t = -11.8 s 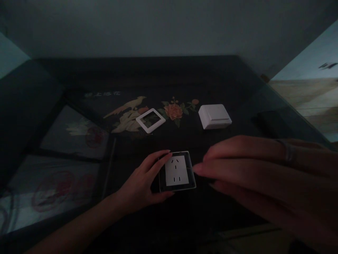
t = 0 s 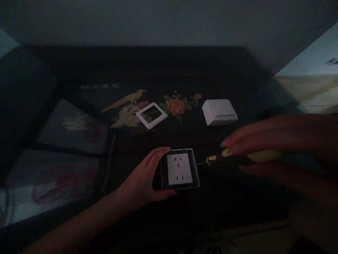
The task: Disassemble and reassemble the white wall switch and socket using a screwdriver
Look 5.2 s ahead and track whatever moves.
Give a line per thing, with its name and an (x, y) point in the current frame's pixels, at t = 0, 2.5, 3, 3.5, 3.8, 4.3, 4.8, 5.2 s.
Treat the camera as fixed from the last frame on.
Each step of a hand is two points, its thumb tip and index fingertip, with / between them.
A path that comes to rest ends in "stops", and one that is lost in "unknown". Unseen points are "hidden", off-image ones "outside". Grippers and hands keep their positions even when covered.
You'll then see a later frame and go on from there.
yellow and black screwdriver: hidden (229, 160) (250, 124) (201, 136) (191, 139) (188, 139) stops
small metal screw: (154, 130) (154, 130) (154, 130) (154, 130) hidden hidden hidden (165, 159)
left hand: (172, 189)/(170, 150) (172, 189)/(171, 150) (170, 190)/(170, 150) (167, 175)/(169, 149) (156, 155)/(165, 151) (145, 129)/(151, 127) (150, 132)/(151, 132) (161, 157)/(164, 157)

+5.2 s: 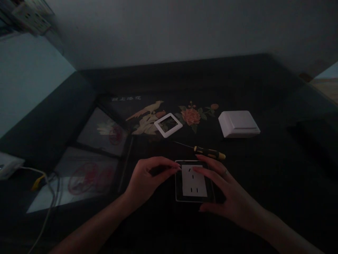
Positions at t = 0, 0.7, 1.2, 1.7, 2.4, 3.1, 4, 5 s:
yellow and black screwdriver: (203, 151) (203, 151) (203, 151) (203, 151) (203, 151) (203, 151) (205, 150) (139, 158)
small metal screw: (179, 169) (179, 179) hidden hidden hidden hidden (179, 179) (179, 179)
left hand: (175, 167)/(179, 166) (180, 174)/(180, 176) (182, 176)/(182, 177) (179, 178)/(183, 180) (181, 181)/(182, 180) (179, 185)/(184, 181) (202, 153)/(210, 148) (152, 167)/(125, 139)
right hand: (197, 203)/(193, 169) (198, 203)/(194, 169) (199, 200)/(193, 168) (199, 200)/(194, 168) (199, 201)/(194, 169) (198, 203)/(194, 170) (203, 206)/(199, 160) (205, 201)/(198, 159)

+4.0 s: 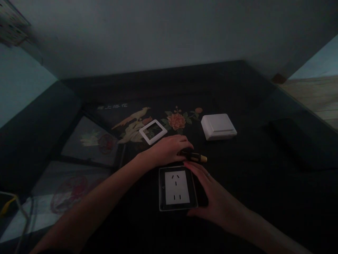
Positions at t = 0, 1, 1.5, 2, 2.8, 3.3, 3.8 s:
yellow and black screwdriver: (189, 155) (112, 172) (116, 173) (125, 177) (146, 184) (141, 189) (142, 186)
left hand: (186, 158)/(193, 152) (128, 179)/(90, 157) (132, 182)/(97, 161) unknown
right hand: (188, 213)/(183, 165) (190, 207)/(182, 165) stops

